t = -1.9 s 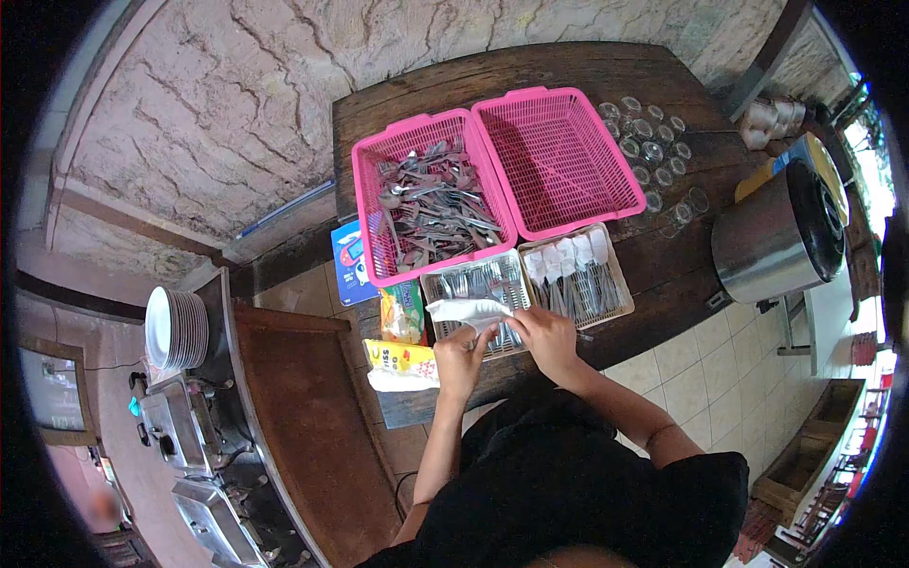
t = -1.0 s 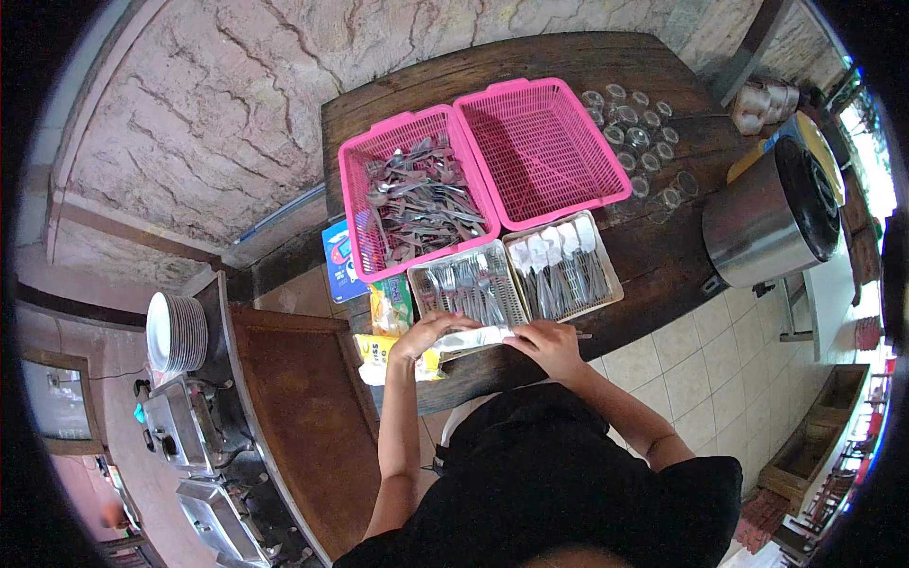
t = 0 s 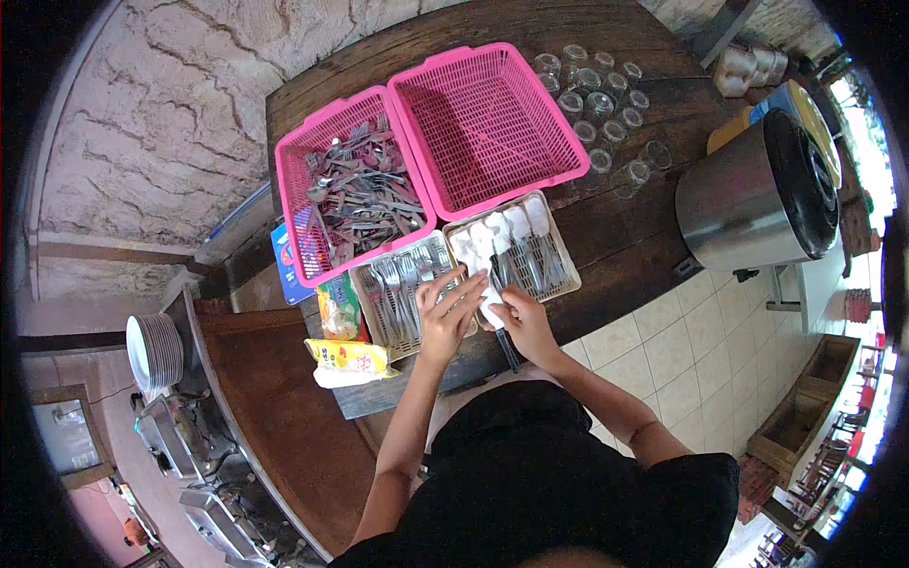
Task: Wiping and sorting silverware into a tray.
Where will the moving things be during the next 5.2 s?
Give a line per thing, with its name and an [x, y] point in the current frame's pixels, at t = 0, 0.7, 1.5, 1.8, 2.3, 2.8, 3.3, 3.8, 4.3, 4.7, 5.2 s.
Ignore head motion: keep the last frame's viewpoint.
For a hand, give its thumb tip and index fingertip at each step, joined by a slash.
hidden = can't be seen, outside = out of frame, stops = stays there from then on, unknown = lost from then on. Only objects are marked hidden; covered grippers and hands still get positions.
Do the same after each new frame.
napkin-wrapped cutlery set: [491, 308] [517, 238] [519, 243] hidden hidden hidden hidden hidden hidden hidden hidden
yellow tissue pack: [349, 362] [349, 362] [349, 362] [349, 362] [349, 354] [351, 358] [349, 354] [338, 356] [341, 358] [349, 358] [325, 371]
white paper napkin: hidden hidden hidden hidden hidden hidden hidden [338, 366] [346, 347] [353, 315] [357, 334]
left hand: [480, 301]/[482, 285] [509, 236]/[501, 226] [510, 251]/[508, 240] [433, 297]/[433, 282] [352, 380]/[346, 383] [355, 372]/[349, 369] [346, 365]/[332, 364] [349, 365]/[339, 369] [358, 361]/[350, 358] [347, 357]/[344, 352] [377, 339]/[384, 324]
right hand: [493, 307]/[496, 299] [519, 226]/[523, 218] [523, 227]/[531, 221] [455, 292]/[451, 283] [379, 378]/[364, 368] [372, 359]/[371, 354] [373, 359]/[374, 355] [364, 359]/[348, 353] [356, 339]/[353, 332] [358, 315]/[364, 303] [400, 342]/[393, 337]

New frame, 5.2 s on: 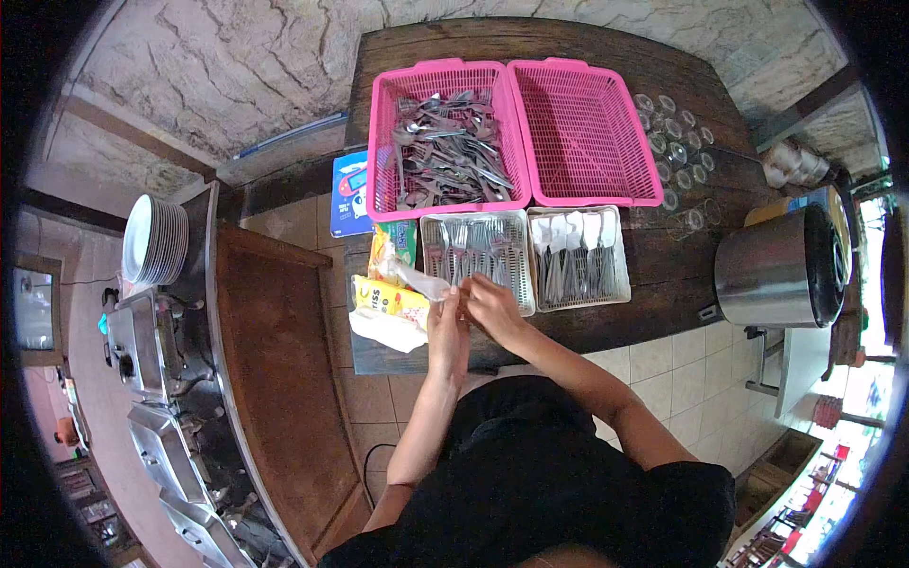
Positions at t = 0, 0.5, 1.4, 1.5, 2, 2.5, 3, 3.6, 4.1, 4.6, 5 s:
white paper napkin: [422, 281] [447, 270] [452, 261] [452, 262] [470, 260] [457, 242] [432, 254] [444, 245] [396, 241] [370, 229] [366, 218]
metal spoon: hidden hidden hidden hidden hidden hidden hidden hidden hidden [411, 138] [383, 210]
left hand: [447, 291]/[451, 280] [403, 285]/[416, 271] [381, 280]/[392, 258] [376, 282]/[389, 257] [385, 293]/[410, 262] [479, 282]/[463, 258] [420, 272]/[432, 256] [433, 257]/[457, 240] [391, 244]/[394, 234] [365, 224]/[370, 221] [364, 220]/[379, 215]
right hand: [464, 302]/[460, 295] [508, 303]/[499, 291] [525, 257]/[505, 262] [531, 257]/[509, 263] [551, 249]/[522, 257] [488, 278]/[459, 269] [497, 250]/[496, 251] [474, 245]/[471, 246] [436, 170]/[436, 171] [422, 146]/[425, 144] [400, 220]/[403, 213]

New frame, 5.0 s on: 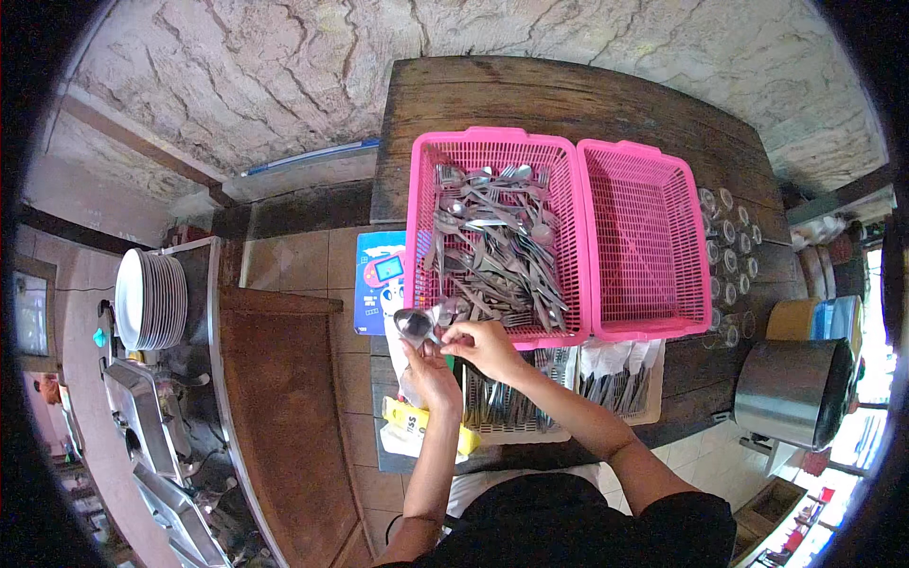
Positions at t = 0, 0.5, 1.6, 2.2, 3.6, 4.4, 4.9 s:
white paper napkin: [403, 338] [402, 352] [454, 386] [460, 402] [493, 409] [564, 437] [549, 436]
metal spoon: [423, 331] [434, 358] [486, 396] [497, 398] [511, 400] hidden hidden
metal fork: hidden [529, 246] [491, 397] [500, 399] [514, 402] hidden hidden
left hand: [402, 343]/[417, 333] [414, 350]/[421, 348] [475, 385]/[481, 380] [467, 403]/[484, 408] [503, 410]/[504, 397] [518, 447]/[485, 378] [525, 454]/[493, 383]
right hand: [444, 349]/[446, 337] [529, 273]/[533, 264] [505, 409]/[515, 400] [513, 419]/[518, 402] [530, 414]/[531, 404] [605, 431]/[600, 442] [595, 441]/[593, 451]

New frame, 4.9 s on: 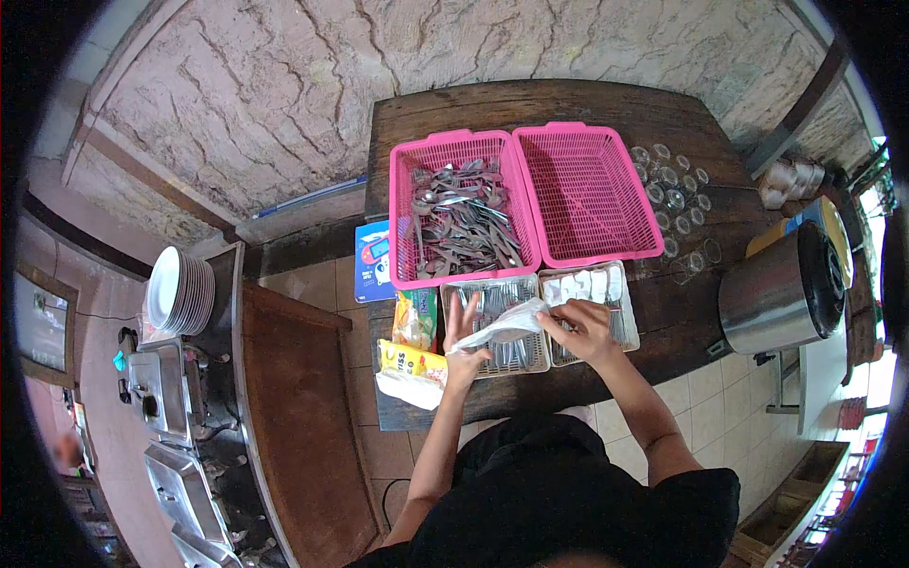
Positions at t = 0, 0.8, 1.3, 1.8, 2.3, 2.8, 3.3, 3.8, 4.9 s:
white paper napkin: [506, 324] [481, 342] [484, 333] [477, 331] [468, 365] [481, 336] [494, 333] [480, 344] [493, 358]
left hand: [490, 349]/[458, 297] [472, 327]/[490, 316] [441, 301]/[466, 291] [449, 343]/[434, 309] [464, 371]/[464, 330] [490, 370]/[488, 357] [504, 369]/[506, 361] [487, 334]/[493, 333] [462, 339]/[471, 304]
right hand: [547, 321]/[536, 314] [514, 336]/[514, 331] [513, 353]/[515, 343] [513, 349]/[520, 349] [505, 367]/[511, 375] [520, 331]/[523, 340] [525, 328]/[534, 333] [516, 358]/[513, 348] [519, 376]/[531, 381]

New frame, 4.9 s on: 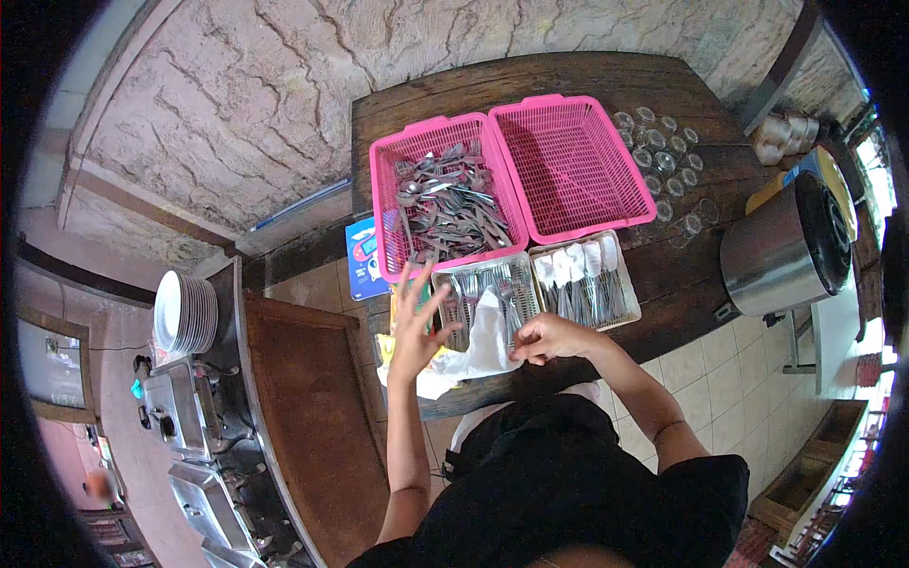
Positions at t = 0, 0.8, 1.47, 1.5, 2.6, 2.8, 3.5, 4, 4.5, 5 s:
white paper napkin: [486, 342] [483, 313] [481, 309] [481, 307] [577, 308] [595, 286] [605, 265] [602, 263] [607, 265] hidden
left hand: [453, 325]/[454, 290] [484, 340]/[483, 336] [494, 330]/[495, 324] [494, 329]/[495, 323] [572, 313]/[573, 300] [590, 291]/[590, 282] [595, 262]/[589, 263] [608, 264]/[600, 261] [607, 281]/[607, 266] [483, 328]/[487, 315]
right hand: [513, 358]/[527, 362] [514, 323]/[522, 330] [511, 326]/[528, 328] [511, 327]/[527, 328] [587, 315]/[591, 293] [603, 290]/[607, 268] [608, 258]/[618, 252] [607, 259]/[612, 258] [614, 270]/[614, 263] [509, 342]/[505, 336]

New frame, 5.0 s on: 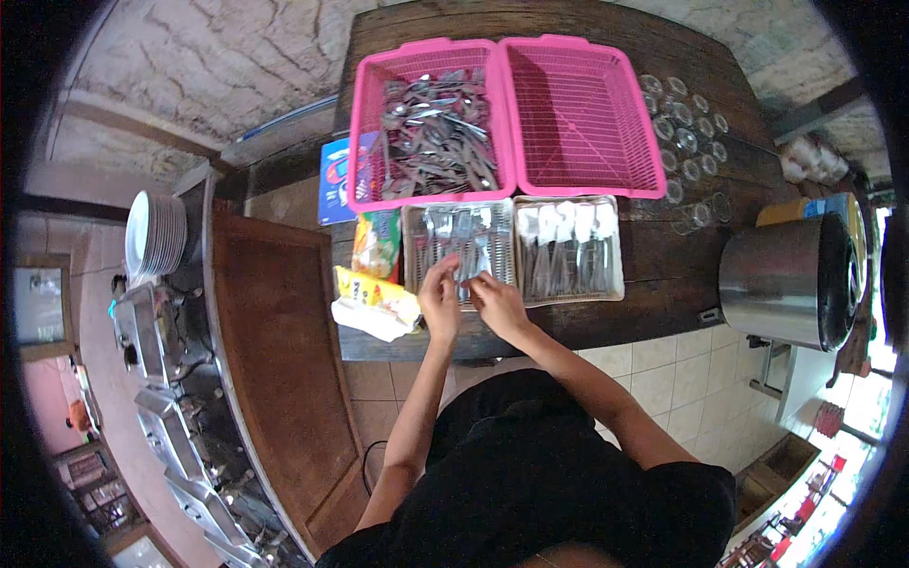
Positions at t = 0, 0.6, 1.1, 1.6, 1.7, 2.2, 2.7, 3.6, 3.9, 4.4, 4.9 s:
white paper napkin: hidden [376, 320] [400, 310] [391, 294] [390, 290] [423, 267] [445, 267] [451, 260] [476, 248] [501, 223] [471, 244]
left hand: [448, 276]/[455, 262] [356, 317]/[350, 313] [388, 300]/[381, 292] [373, 298]/[368, 289] [371, 294]/[369, 285] [415, 282]/[402, 271] [453, 280]/[438, 256] [437, 288]/[453, 276] [428, 292]/[441, 278] [416, 290]/[418, 278] [436, 261]/[479, 248]
right hand: [476, 294]/[473, 286] [390, 328]/[384, 310] [389, 289]/[397, 282] [391, 275]/[398, 272] [392, 267]/[398, 267] [440, 250]/[440, 252] [466, 252]/[466, 255] [478, 253]/[474, 255] [528, 231]/[513, 233] [571, 227]/[549, 221] [514, 245]/[490, 239]

